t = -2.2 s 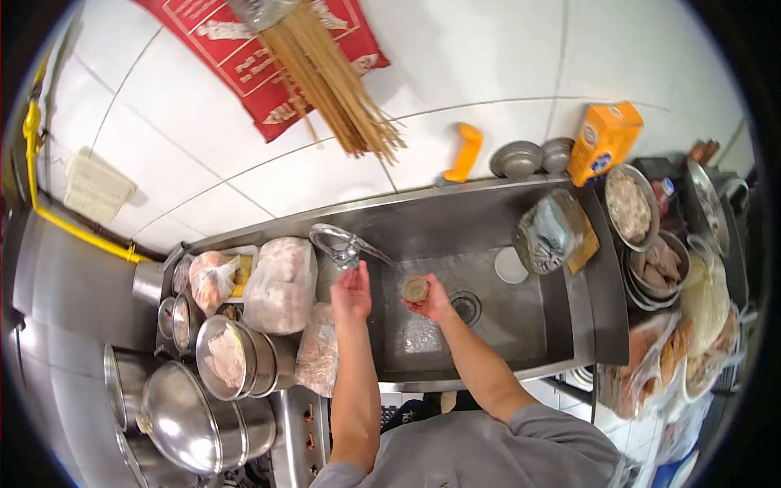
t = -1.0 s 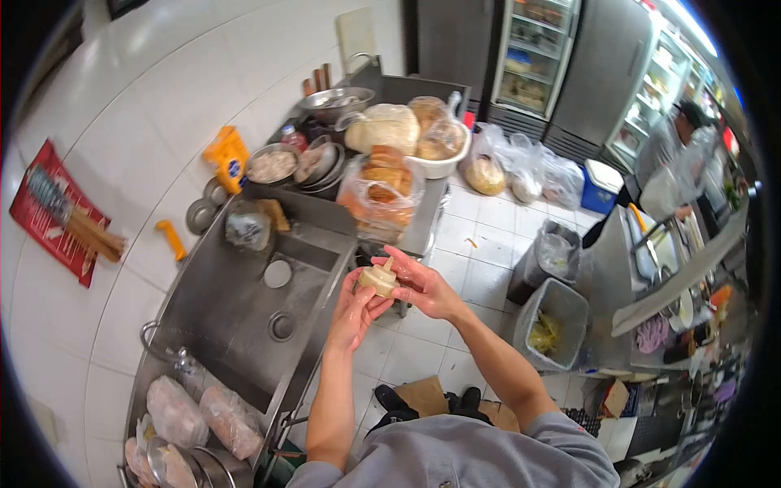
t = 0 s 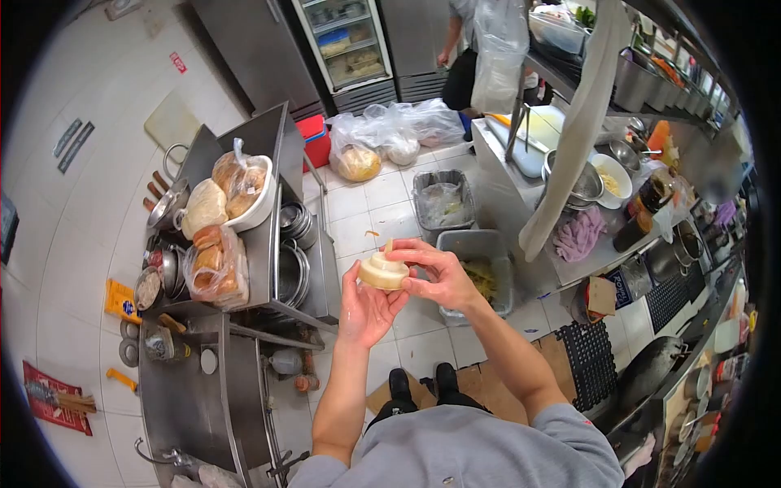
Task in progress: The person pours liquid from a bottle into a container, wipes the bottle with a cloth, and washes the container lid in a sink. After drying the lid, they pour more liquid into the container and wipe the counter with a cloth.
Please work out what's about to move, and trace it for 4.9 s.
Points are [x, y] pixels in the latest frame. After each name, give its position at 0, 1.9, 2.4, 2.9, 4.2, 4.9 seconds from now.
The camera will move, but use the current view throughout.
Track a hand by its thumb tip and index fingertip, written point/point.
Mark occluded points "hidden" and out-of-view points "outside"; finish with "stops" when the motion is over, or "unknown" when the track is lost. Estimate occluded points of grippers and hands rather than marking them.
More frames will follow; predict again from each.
cream plastic squeeze-bottle lid: [383, 271] hidden hidden hidden [491, 142] hidden

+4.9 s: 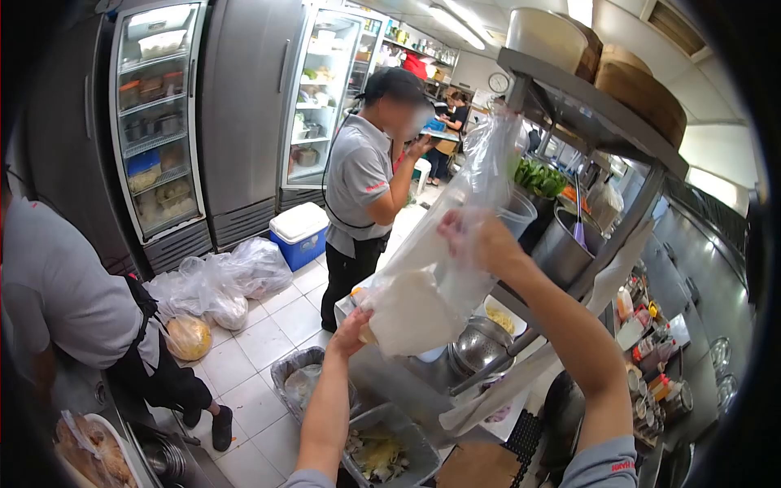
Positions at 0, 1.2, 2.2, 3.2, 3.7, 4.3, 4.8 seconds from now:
cream plastic squeeze-bottle lid: hidden hidden [555, 386] [504, 399] [536, 406] [546, 381] [518, 384]
white paper napkin: hidden outside [550, 406] [497, 425] [535, 409] [536, 432] [566, 390]
clear plastic bag of napkins: [430, 268] hidden hidden hidden hidden [522, 178] [522, 178]
left hand: [365, 307]/[380, 299] outside/[521, 481] [552, 408]/[542, 407] [499, 424]/[494, 426] [538, 409]/[530, 412] [541, 433]/[531, 438] [569, 396]/[562, 391]
right hand: [447, 231]/[445, 230] outside [562, 422]/[559, 422] [499, 404]/[497, 406] [535, 411]/[536, 407] [549, 386]/[550, 378] [573, 392]/[566, 377]

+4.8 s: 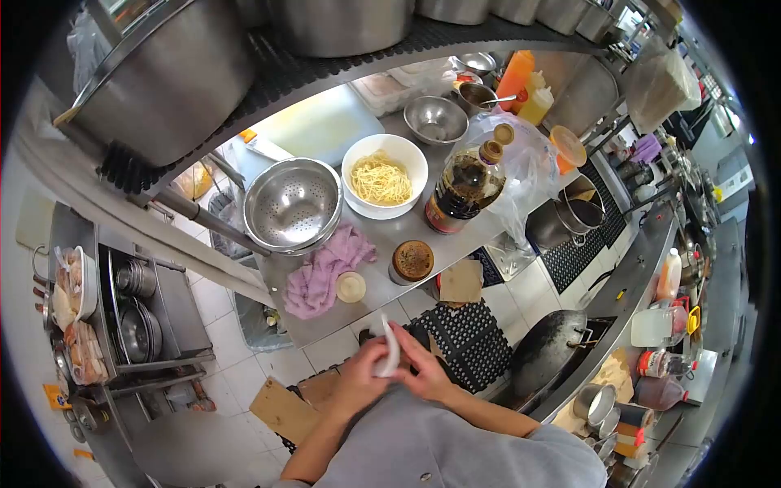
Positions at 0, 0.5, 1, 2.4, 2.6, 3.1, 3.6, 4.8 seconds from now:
white paper napkin: [387, 349] [437, 229] [419, 233] [435, 249] [437, 253] [440, 263] [468, 305] [443, 246]
left hand: [392, 365]/[386, 346] [433, 280]/[391, 240] [431, 272]/[402, 247] [430, 275]/[401, 251] [428, 274]/[400, 250] [424, 270]/[398, 253] [408, 298]/[376, 276] [422, 290]/[399, 243]
right hand: [396, 363]/[396, 329] [449, 227]/[445, 212] [436, 245]/[426, 239] [448, 284]/[439, 266] [446, 292]/[439, 274] [441, 304]/[432, 287] [485, 305]/[479, 295] [448, 245]/[440, 237]

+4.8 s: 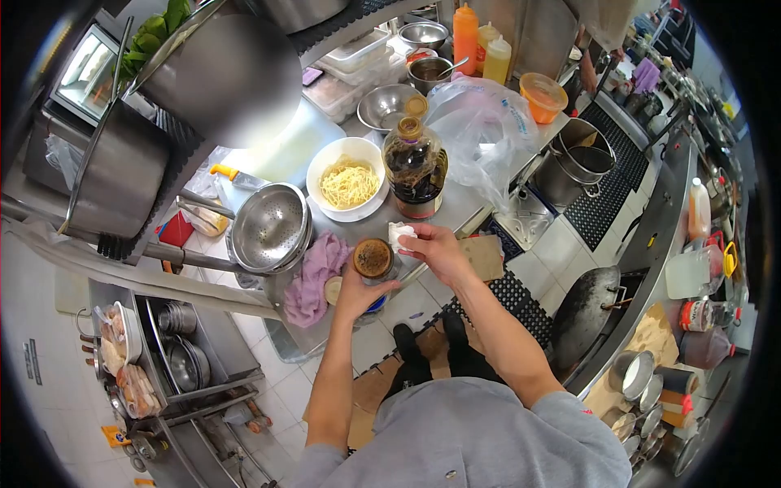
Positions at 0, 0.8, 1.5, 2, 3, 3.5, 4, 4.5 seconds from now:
open squeeze container of dark sauce: [373, 260] [374, 257] [375, 259] [376, 254] [380, 244] stops
white paper napkin: [402, 237] [398, 250] [391, 239] [394, 239] [395, 220] [401, 229] [401, 221] [399, 220]
left hand: [396, 283]/[365, 241] [404, 269]/[375, 250] [402, 270]/[379, 245] [404, 259]/[376, 243] [406, 255]/[380, 231] [406, 248]/[375, 231] [404, 265]/[367, 229] [404, 257]/[384, 227]
right hand: [404, 235]/[399, 228] [397, 256]/[396, 242] [394, 247]/[390, 234] [398, 247]/[394, 237] [397, 228]/[396, 223] [402, 236]/[400, 230] [405, 227]/[403, 220] [403, 227]/[399, 221]

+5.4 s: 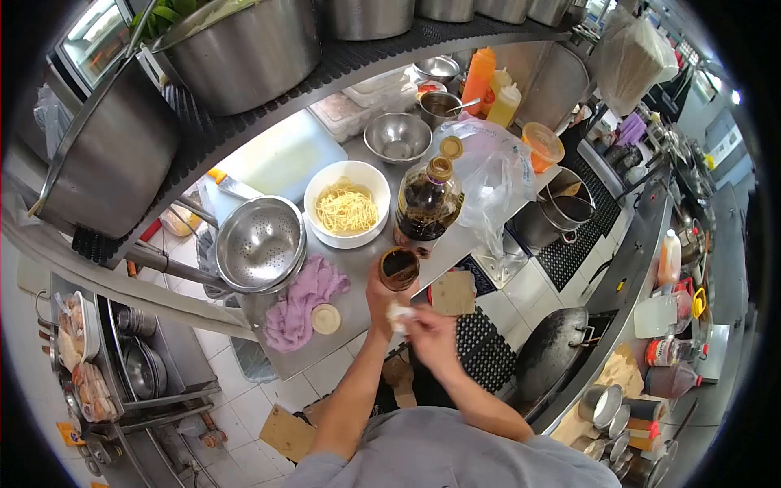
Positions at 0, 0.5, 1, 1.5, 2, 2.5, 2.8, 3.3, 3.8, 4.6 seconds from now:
cream plastic squeeze-bottle lid: [325, 318] [325, 318] [325, 318] [325, 318] [325, 318] [352, 300] [375, 312] [145, 402] [123, 445] [151, 485]
white paper napkin: [399, 316] [486, 299] [461, 341] [326, 398] hidden hidden hidden hidden hidden hidden
left hand: [415, 274]/[393, 257] [419, 287]/[372, 258] [376, 341]/[354, 317] [275, 414]/[261, 405] [244, 478]/[237, 474] outside outside outside outside outside
right hand: [402, 320]/[399, 315] [487, 300]/[477, 291] [464, 343]/[457, 334] [328, 399]/[321, 391] [301, 339]/[306, 318] [326, 319]/[346, 297] [347, 331]/[348, 311] [130, 418]/[132, 405] [113, 457]/[111, 446] [139, 487]/[145, 487]

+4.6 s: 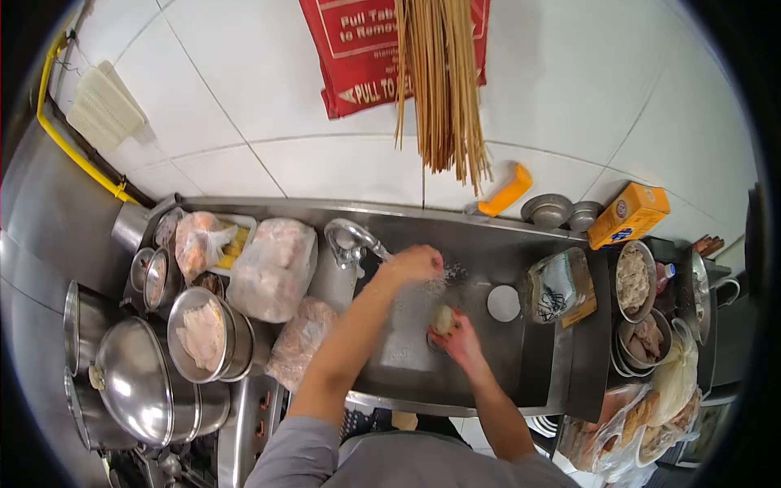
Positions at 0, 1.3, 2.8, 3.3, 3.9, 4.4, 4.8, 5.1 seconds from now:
cream plastic squeeze-bottle lid: [443, 321] hidden outside outside outside hidden hidden hidden
left hand: [439, 272]/[435, 269] outside unknown
right hand: [454, 315]/[445, 310] [334, 396]/[329, 382] outside outside unknown

